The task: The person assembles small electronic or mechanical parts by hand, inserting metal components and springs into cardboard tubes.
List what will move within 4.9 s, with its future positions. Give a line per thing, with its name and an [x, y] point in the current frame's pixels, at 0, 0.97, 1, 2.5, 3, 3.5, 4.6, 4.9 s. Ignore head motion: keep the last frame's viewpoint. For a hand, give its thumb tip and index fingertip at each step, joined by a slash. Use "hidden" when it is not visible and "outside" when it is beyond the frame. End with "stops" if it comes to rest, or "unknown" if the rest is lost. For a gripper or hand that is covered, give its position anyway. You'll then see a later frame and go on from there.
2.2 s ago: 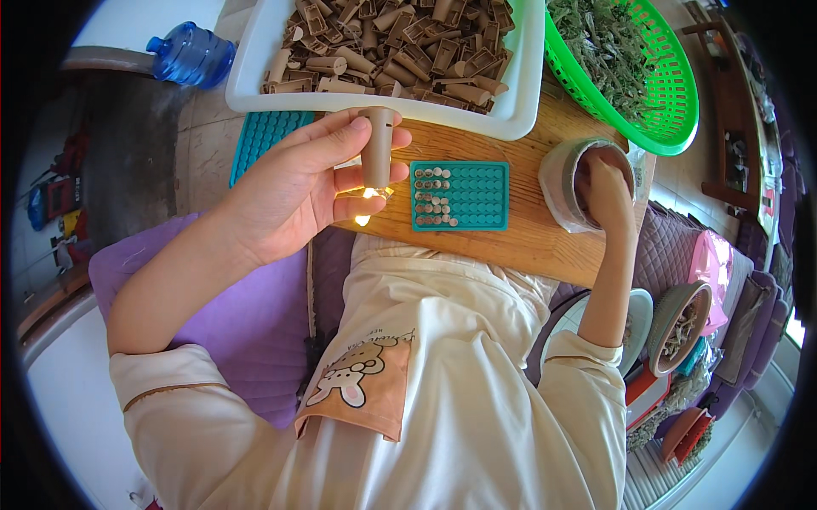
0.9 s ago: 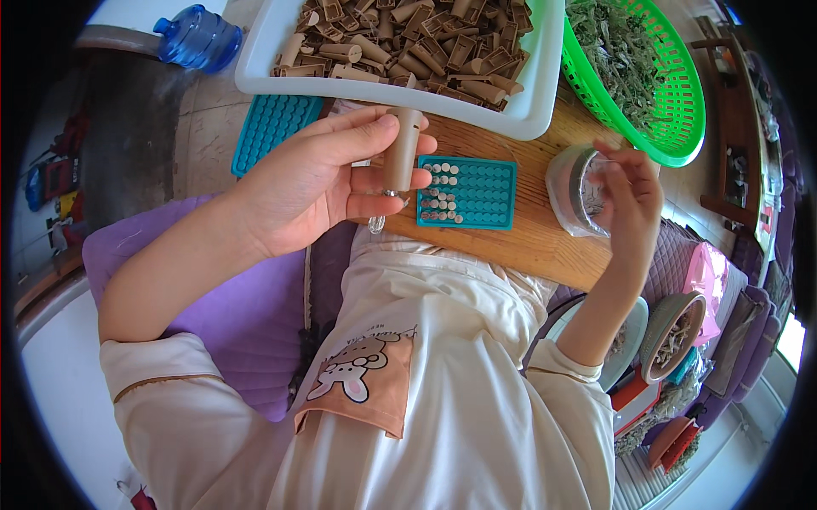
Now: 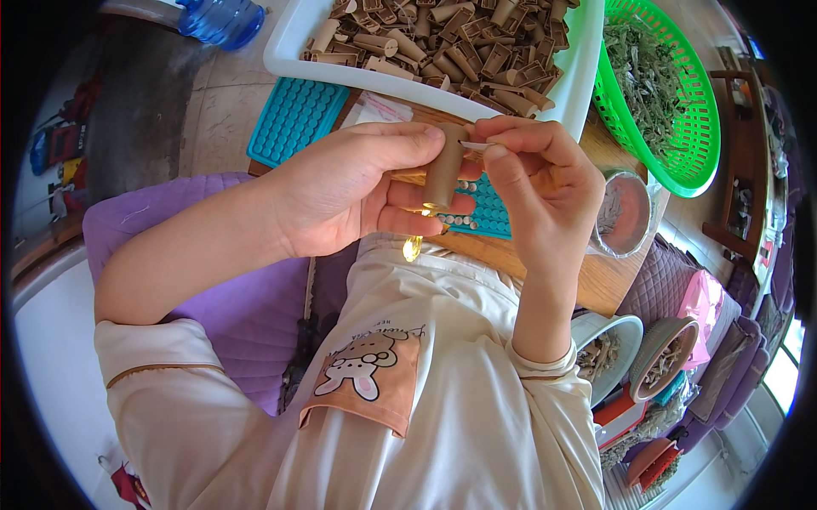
brown tube with attached light string: [443, 167] [439, 173] [438, 173] [428, 139] [419, 62] [460, 71] [557, 146] [539, 148]
small white plastic tab: [475, 147] [463, 152] [459, 152] hidden hidden hidden hidden hidden
bundled light wire with metal spring contacts: hidden hidden hidden hidden hidden hidden [456, 229] [391, 246]
left hand: [438, 124]/[468, 147] [435, 139]/[460, 152] [432, 139]/[457, 151] [418, 102]/[451, 127] [391, 17]/[440, 46] [405, 19]/[474, 51] [499, 183]/[474, 170] [497, 179]/[471, 190]
right hand: [495, 151]/[496, 147] [482, 156]/[487, 148] [476, 155]/[480, 147] outside outside [465, 175]/[471, 143] [536, 188]/[528, 156] [500, 199]/[503, 164]

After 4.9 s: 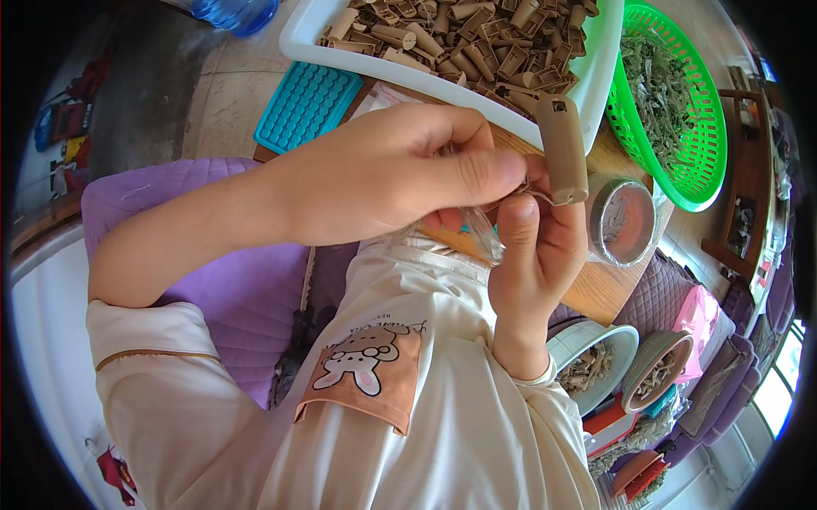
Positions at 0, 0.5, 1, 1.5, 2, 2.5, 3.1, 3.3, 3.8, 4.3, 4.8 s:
brown tube with attached light string: [562, 148] [550, 128] [505, 124] [512, 174] [582, 255] [622, 315] hidden hidden hidden hidden hidden
bundled light wire with metal spring contacts: [406, 237] [449, 254] [506, 221] [656, 341] [636, 446] [619, 271] [497, 189] [491, 227] [421, 208] [431, 209] [432, 197]
left hand: [523, 174]/[491, 185] [509, 203]/[490, 194] [495, 172]/[486, 168] [488, 214]/[482, 208] [600, 364]/[605, 357] [640, 299]/[628, 274] [493, 149]/[498, 147] [484, 181]/[492, 174] [415, 162]/[417, 153] [422, 158]/[424, 149] [419, 138]/[429, 127]
right hand: [520, 196]/[523, 161] [545, 185]/[528, 164] [582, 181]/[568, 159] [673, 338]/[668, 330] [660, 465]/[665, 448] [616, 280]/[632, 288] [660, 270]/[670, 263] [622, 270]/[627, 259] [653, 274]/[651, 276] [664, 302]/[668, 287] [505, 33]/[491, 16]

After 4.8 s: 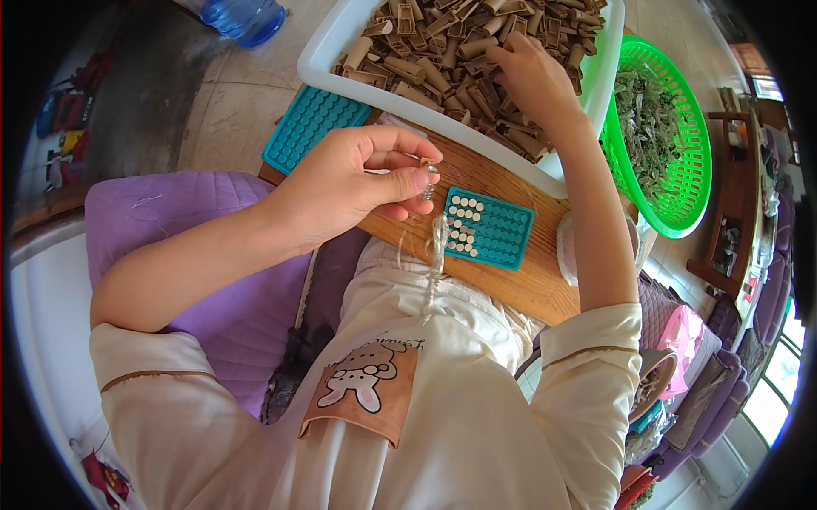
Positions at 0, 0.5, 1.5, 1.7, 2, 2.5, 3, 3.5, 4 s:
bundled light wire with metal spring contacts: [437, 232] [436, 222] [436, 164] [437, 183] [410, 232] [420, 248] [420, 239] [408, 209] hidden
brown half-tube battery housing: hidden hidden [530, 193] [537, 171] [450, 150] [440, 159] [417, 144] [419, 148] [436, 180]
left hand: [428, 178]/[436, 166] [427, 164]/[436, 151] [430, 181]/[436, 142] [426, 181]/[436, 144] [422, 164]/[430, 128] [440, 169]/[457, 144] [422, 141]/[438, 116] [411, 124]/[431, 113] [428, 196]/[440, 167]
right hand: [506, 70]/[494, 53] [536, 81]/[534, 74] [509, 191]/[507, 178] [505, 176]/[502, 170] [429, 173]/[426, 164] [416, 186]/[412, 163] [432, 181]/[445, 153] [423, 185]/[432, 153] [410, 199]/[426, 170]

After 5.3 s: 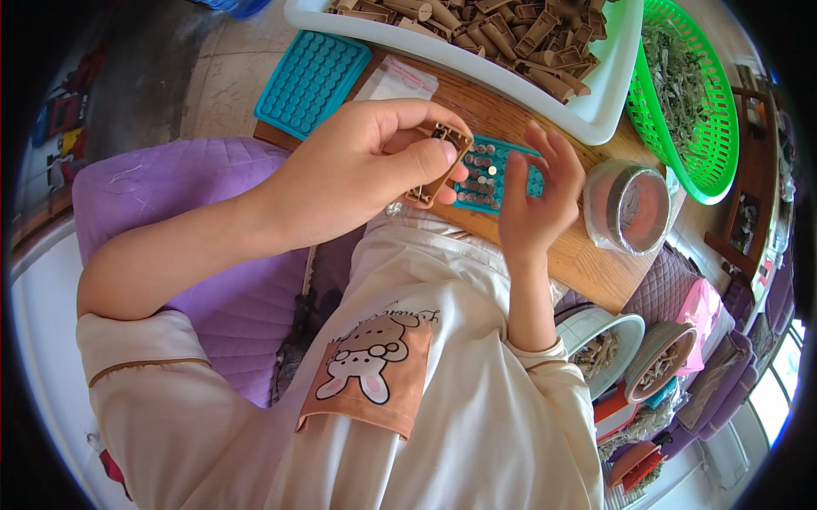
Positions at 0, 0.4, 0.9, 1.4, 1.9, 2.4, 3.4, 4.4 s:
bundled light wire with metal spring contacts: [394, 208] [393, 217] [391, 217] [389, 218] hidden hidden [389, 196] [456, 48]
brown half-tube battery housing: [438, 166] [445, 174] [452, 176] [435, 178] [459, 183] [436, 190] [435, 155] [475, 102]
silver button battery: hidden hidden hidden hidden [483, 189] [444, 196] hidden hidden
left hand: [454, 154]/[468, 139] [457, 166]/[469, 149] [452, 193]/[466, 158] [450, 168]/[463, 158] [452, 196]/[465, 169] [428, 207]/[447, 180] [451, 147]/[473, 127] [480, 139]/[491, 81]
right hand: [511, 155]/[547, 133] [501, 153]/[505, 140] [464, 186]/[488, 180] [499, 172]/[501, 158] [483, 189]/[509, 176] [454, 205]/[464, 193] [566, 29]/[568, 31] [468, 154]/[489, 122]

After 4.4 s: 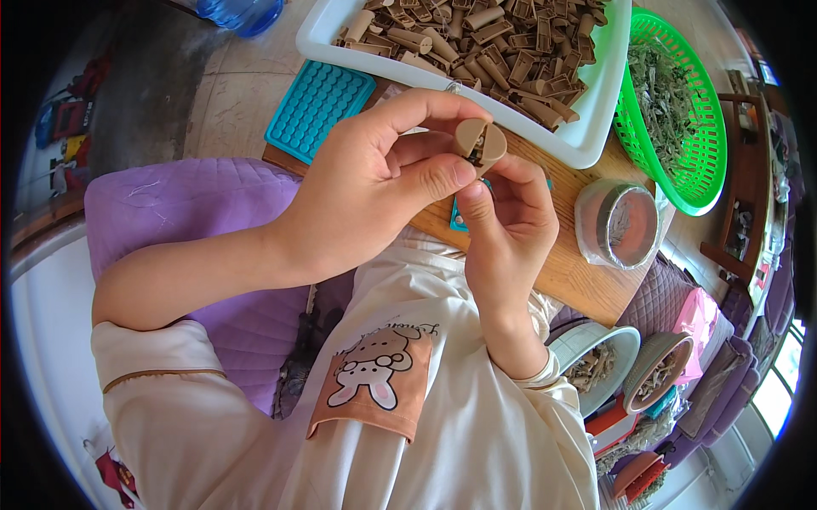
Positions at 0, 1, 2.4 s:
bundled light wire with metal spring contacts: [453, 89] hidden [422, 243]
brown half-tube battery housing: [470, 139] [453, 130] [450, 207]
brown half-tube cover: [493, 147] [463, 130] [457, 209]
left hand: [474, 172]/[483, 119] [475, 146]/[478, 137] [455, 185]/[472, 182]
right hand: [464, 184]/[482, 154] [603, 247]/[596, 216] [645, 225]/[645, 225]

